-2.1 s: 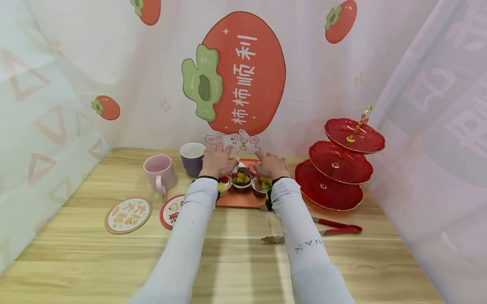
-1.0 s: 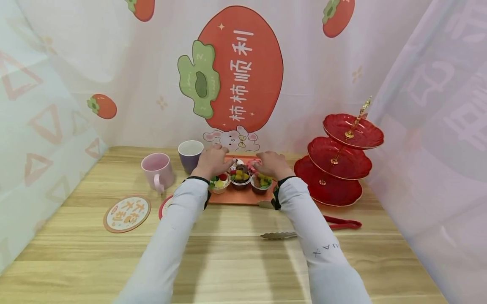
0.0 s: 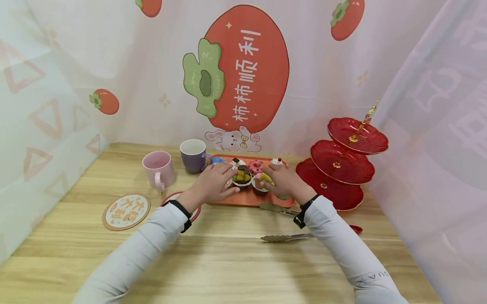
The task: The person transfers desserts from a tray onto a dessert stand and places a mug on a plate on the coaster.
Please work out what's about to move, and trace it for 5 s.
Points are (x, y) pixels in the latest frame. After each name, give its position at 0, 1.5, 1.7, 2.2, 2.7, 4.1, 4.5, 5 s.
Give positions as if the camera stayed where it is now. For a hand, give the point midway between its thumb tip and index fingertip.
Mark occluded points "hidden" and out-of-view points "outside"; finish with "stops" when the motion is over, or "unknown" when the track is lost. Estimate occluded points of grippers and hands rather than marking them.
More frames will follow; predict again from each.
metal tongs with red handles: (298, 225) (298, 225) (298, 225) (305, 225) (306, 225) (305, 220) (306, 220) (311, 219)
left hand: (234, 181) (227, 222) (228, 226) (228, 231) (227, 231) (226, 230) (224, 229) (218, 220)
right hand: (258, 177) (293, 215) (295, 218) (299, 227) (309, 229) (310, 229) (311, 228) (314, 226)

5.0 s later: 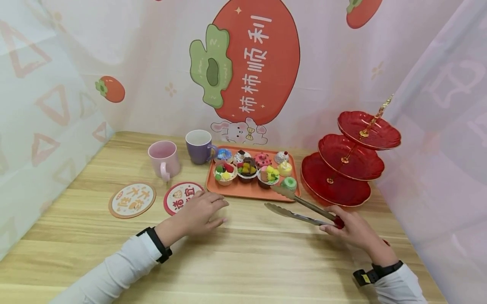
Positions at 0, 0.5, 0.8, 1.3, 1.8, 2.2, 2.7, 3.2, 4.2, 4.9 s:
metal tongs with red handles: (320, 215) (327, 214) (328, 212) (327, 207) (322, 203) (317, 200) (311, 199) (307, 196) (314, 197) (326, 193)
cupcake with yellow, green and pink fruit topping: (269, 176) (269, 176) (269, 176) (269, 176) (269, 176) (269, 176) (269, 176) (270, 175) (277, 175) (292, 166)
left hand: (223, 213) (207, 190) (200, 183) (200, 179) (204, 182) (204, 186) stops
right hand: (320, 222) (327, 220) (329, 218) (327, 215) (322, 212) (317, 208) (309, 203) (305, 204) (312, 206) (326, 201)

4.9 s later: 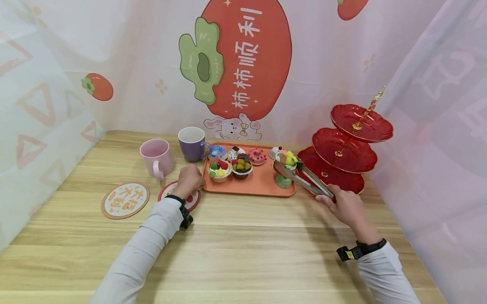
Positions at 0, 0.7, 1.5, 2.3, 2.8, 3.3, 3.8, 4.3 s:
metal tongs with red handles: (320, 187) (334, 188) (339, 186) (337, 185) (337, 185) (338, 187) (340, 193) (346, 200)
cupcake with yellow, green and pink fruit topping: (286, 161) (303, 161) (314, 162) (310, 160) (310, 160) (311, 162) stops
right hand: (320, 196) (334, 196) (340, 197) (336, 193) (335, 194) (336, 197) (339, 204) (343, 209)

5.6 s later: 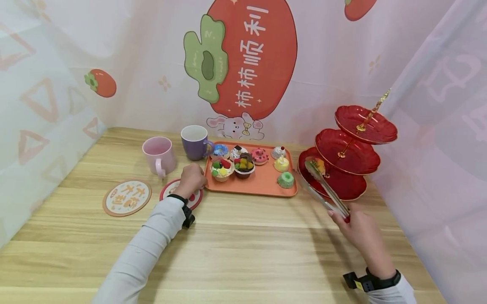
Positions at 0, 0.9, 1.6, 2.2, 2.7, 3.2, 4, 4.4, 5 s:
metal tongs with red handles: (339, 208) (300, 206) (292, 196) (285, 192) (282, 190) (282, 190) (291, 196) (300, 199) (319, 208)
chocolate cupcake with fruit topping: (244, 165) (244, 165) (244, 165) (244, 165) (245, 163) (245, 163) (255, 163) (263, 162) (284, 166)
right hand: (334, 212) (297, 210) (288, 200) (279, 198) (277, 196) (277, 197) (289, 204) (298, 206) (318, 215)

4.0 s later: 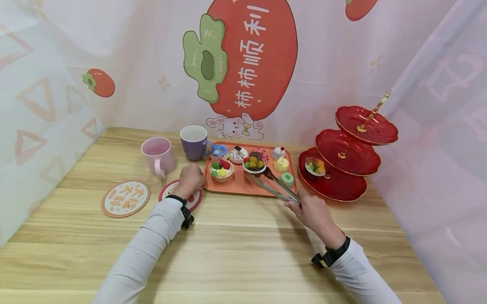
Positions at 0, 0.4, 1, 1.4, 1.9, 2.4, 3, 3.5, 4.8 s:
metal tongs with red handles: (291, 197) (300, 200) (319, 209) (332, 214) (347, 220) (359, 224) (370, 221) (373, 212) (370, 204)
chocolate cupcake with fruit topping: (255, 164) (263, 163) (284, 166) (298, 169) (314, 173) (328, 177) (344, 178) (350, 177) (346, 177)
right hand: (289, 205) (298, 207) (318, 217) (330, 221) (345, 226) (359, 231) (370, 231) (373, 223) (368, 217)

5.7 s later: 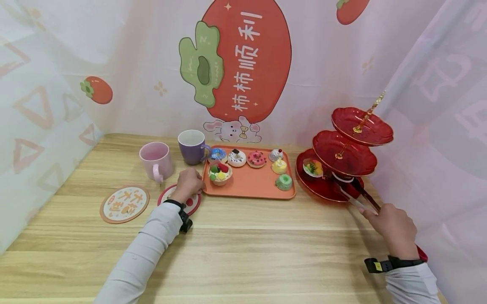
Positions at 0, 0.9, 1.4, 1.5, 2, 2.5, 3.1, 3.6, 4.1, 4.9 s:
metal tongs with red handles: (371, 205) (370, 207) (369, 207) (371, 209) (375, 216) (361, 218) (327, 211) (302, 209) (287, 206) (265, 195)
right hand: (368, 220) (368, 221) (367, 222) (369, 224) (372, 230) (360, 229) (325, 217) (301, 218) (286, 215) (263, 204)

